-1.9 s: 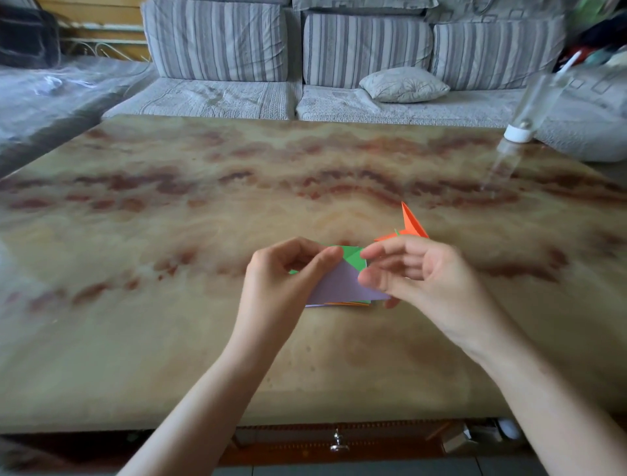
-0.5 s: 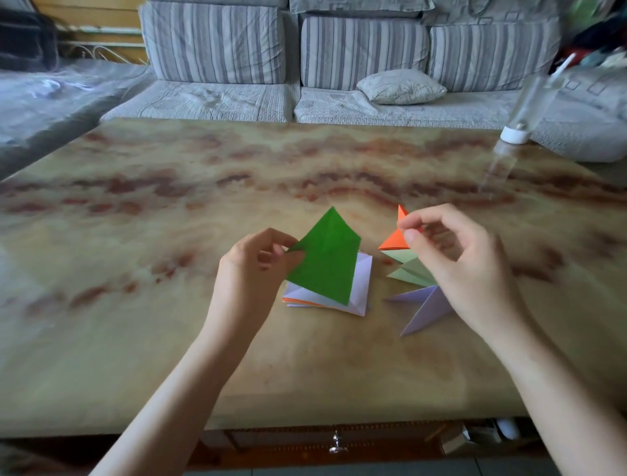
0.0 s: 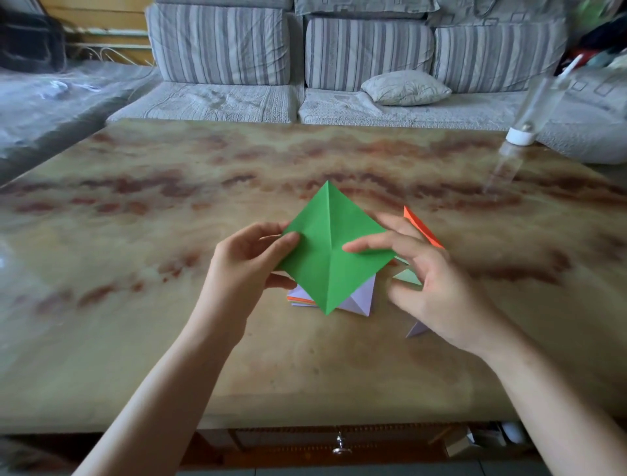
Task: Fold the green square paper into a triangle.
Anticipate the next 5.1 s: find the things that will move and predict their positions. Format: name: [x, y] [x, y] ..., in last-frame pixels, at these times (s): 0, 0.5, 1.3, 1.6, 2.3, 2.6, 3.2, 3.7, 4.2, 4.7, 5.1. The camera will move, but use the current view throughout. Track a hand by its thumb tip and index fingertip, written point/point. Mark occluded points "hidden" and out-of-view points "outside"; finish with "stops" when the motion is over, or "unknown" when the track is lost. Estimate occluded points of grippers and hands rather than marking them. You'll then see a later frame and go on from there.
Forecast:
green origami paper: [330, 247] [356, 236] [342, 243] [335, 231] [343, 233] [338, 232] [329, 230] [344, 232] [377, 213] [336, 258] [326, 248]
left hand: [296, 237]/[298, 233] [340, 247]/[331, 244] [344, 272]/[334, 260] [338, 261]/[327, 253] [345, 263]/[336, 257] [340, 261]/[331, 255] [331, 259]/[323, 256] [341, 264]/[330, 260] [320, 269]/[313, 261] [316, 222]/[320, 227] [308, 252]/[311, 246]
right hand: [382, 286]/[343, 256] [366, 245]/[376, 240] [366, 256]/[370, 228] [364, 260]/[360, 255] [361, 253]/[358, 264] [375, 242]/[372, 252] [397, 230]/[365, 237] [350, 252]/[355, 265] [382, 230]/[383, 241] [351, 263]/[352, 256] [354, 264]/[332, 241]

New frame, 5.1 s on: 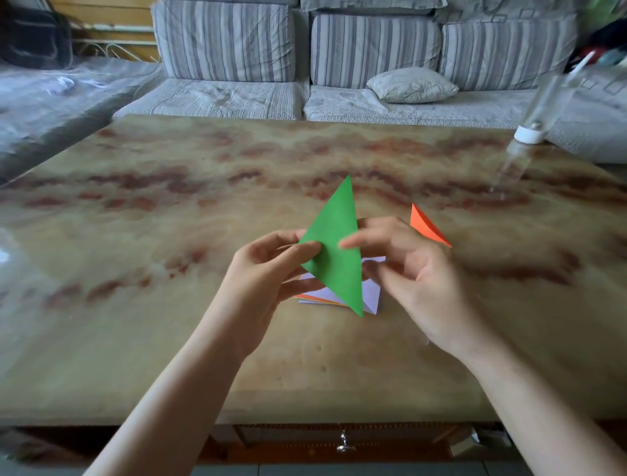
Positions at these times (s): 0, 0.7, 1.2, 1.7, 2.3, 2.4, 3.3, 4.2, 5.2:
green origami paper: [336, 245] [355, 251] [346, 269] [359, 270] [362, 272] [363, 271] [363, 277] [346, 290] [282, 247]
left hand: [317, 249]/[319, 243] [321, 229]/[342, 236] [333, 242]/[325, 215] [334, 244]/[332, 228] [330, 243]/[329, 237] [330, 243]/[329, 240] [349, 254]/[347, 256] [344, 246]/[344, 261] [266, 210]/[271, 228]
right hand: [363, 262]/[341, 239] [368, 243]/[370, 229] [351, 255]/[351, 246] [352, 247]/[361, 249] [349, 253]/[357, 250] [350, 249]/[358, 247] [359, 250]/[356, 252] [340, 261]/[338, 266] [364, 276]/[360, 289]

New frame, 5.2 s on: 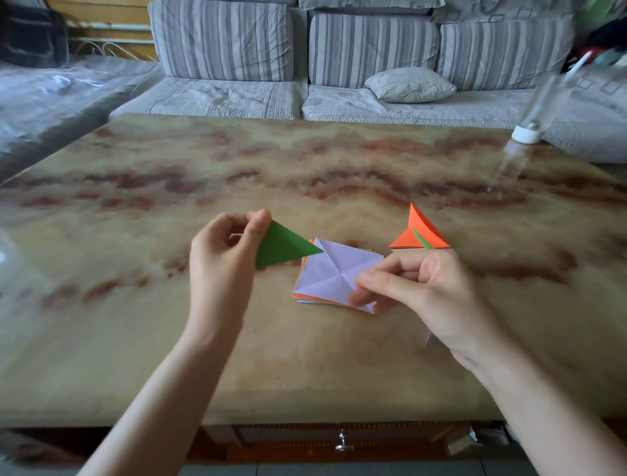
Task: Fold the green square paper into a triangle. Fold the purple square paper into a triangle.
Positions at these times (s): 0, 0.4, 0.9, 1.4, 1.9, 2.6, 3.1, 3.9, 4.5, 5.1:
green origami paper: [280, 246] [327, 280] [326, 277] [241, 262] [224, 262] stops
purple origami paper: [337, 274] [337, 274] [337, 274] [337, 274] [332, 261] [319, 240] [328, 245] [352, 253] [343, 235] [334, 222]
yellow origami paper: hidden hidden hidden hidden [345, 248] [354, 286] stops
left hand: [264, 209]/[269, 227] [330, 243]/[329, 259] [321, 267]/[320, 263] [236, 240]/[232, 240] [264, 204]/[273, 209] [310, 214]/[328, 243] [308, 243]/[325, 236] [353, 271]/[359, 252] [357, 264]/[354, 255] [347, 250]/[337, 243]
right hand: [362, 276]/[358, 288] [333, 273]/[337, 282] [343, 273]/[343, 278] [330, 299]/[328, 266] [351, 274]/[347, 272] [348, 259]/[343, 251] [354, 273]/[347, 265] [368, 239]/[375, 236] [363, 240]/[368, 233] [394, 226]/[386, 231]

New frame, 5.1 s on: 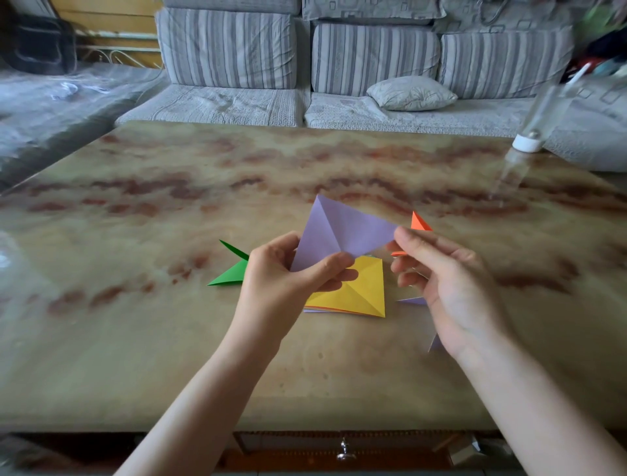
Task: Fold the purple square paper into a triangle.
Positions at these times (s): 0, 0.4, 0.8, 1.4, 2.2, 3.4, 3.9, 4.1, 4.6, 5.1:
purple origami paper: [339, 232] [340, 231] [394, 218] [385, 228] [334, 261] [347, 280] [351, 282] [350, 282] [354, 269] [352, 276]
left hand: [351, 258]/[341, 251] [352, 257]/[343, 243] [340, 268]/[336, 262] [347, 277]/[339, 255] [316, 257]/[321, 245] [334, 247]/[334, 227] [332, 244]/[332, 239] [330, 244]/[332, 239] [317, 240]/[322, 239] [338, 258]/[336, 256]
right hand: [397, 235]/[389, 240] [392, 232]/[373, 245] [406, 226]/[403, 236] [396, 232]/[395, 242] [349, 287]/[334, 266] [358, 261]/[350, 257] [355, 258]/[355, 259] [355, 258]/[356, 257] [360, 257]/[354, 251] [360, 255]/[355, 250]

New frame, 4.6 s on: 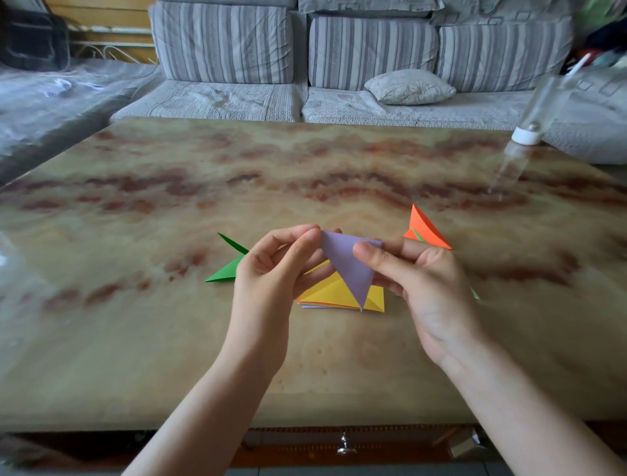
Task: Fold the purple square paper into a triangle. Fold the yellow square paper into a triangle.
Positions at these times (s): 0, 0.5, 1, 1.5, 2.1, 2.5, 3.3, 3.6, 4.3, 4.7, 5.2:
purple origami paper: [353, 264] [351, 270] [348, 264] [345, 287] [329, 286] [316, 276] [255, 263] [220, 288] [190, 292] stops
yellow origami paper: [333, 292] [333, 292] [333, 292] [333, 292] [333, 292] [333, 292] [333, 292] [333, 292] [344, 249] [307, 260] [324, 240]
left hand: [315, 235]/[320, 233] [336, 253]/[335, 251] [329, 246]/[333, 249] [349, 253]/[347, 253] [323, 240]/[327, 252] [307, 232]/[310, 246] [258, 225]/[256, 233] [225, 253]/[214, 258] [285, 227]/[310, 273] [298, 244]/[307, 233] [308, 247]/[319, 242]
right hand: [358, 251]/[352, 245] [358, 249]/[353, 244] [361, 244]/[359, 244] [346, 259]/[346, 263] [339, 276]/[340, 278] [340, 282]/[340, 289] [328, 296]/[329, 270] [327, 304]/[324, 274] [367, 248]/[358, 237] [337, 283]/[324, 276] [356, 249]/[361, 251]

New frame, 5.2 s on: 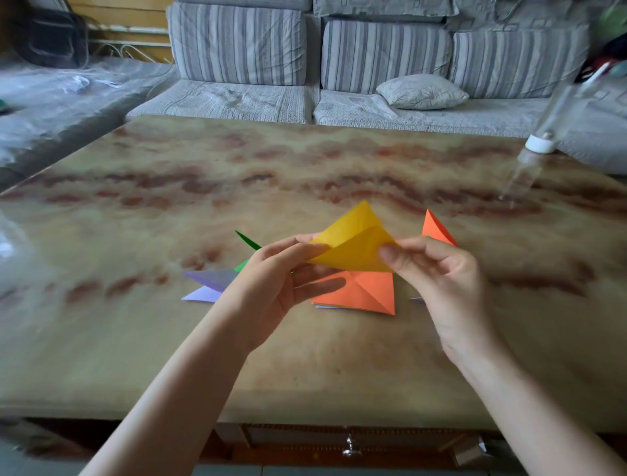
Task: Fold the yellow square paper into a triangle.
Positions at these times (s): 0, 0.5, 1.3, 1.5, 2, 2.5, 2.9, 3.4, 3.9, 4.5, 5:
yellow origami paper: [355, 241] [366, 253] [361, 250] [372, 246] [358, 256] [371, 250] [369, 259] [388, 290] [366, 276] [347, 285] [350, 287]
left hand: [326, 248]/[337, 244] [358, 269]/[346, 248] [306, 233]/[320, 207] [318, 225]/[321, 210] [340, 264]/[341, 250] [349, 256]/[368, 266] [358, 263]/[366, 253] [374, 280]/[381, 271] [355, 257]/[358, 253] [366, 259]/[366, 259] [377, 278]/[376, 277]
right hand: [375, 251]/[380, 254] [382, 246]/[396, 234] [377, 253]/[404, 238] [386, 249]/[412, 239] [405, 268]/[368, 240] [379, 262]/[380, 259] [367, 268]/[380, 248] [384, 248]/[376, 250] [395, 243]/[387, 247] [373, 254]/[372, 255] [374, 282]/[373, 281]

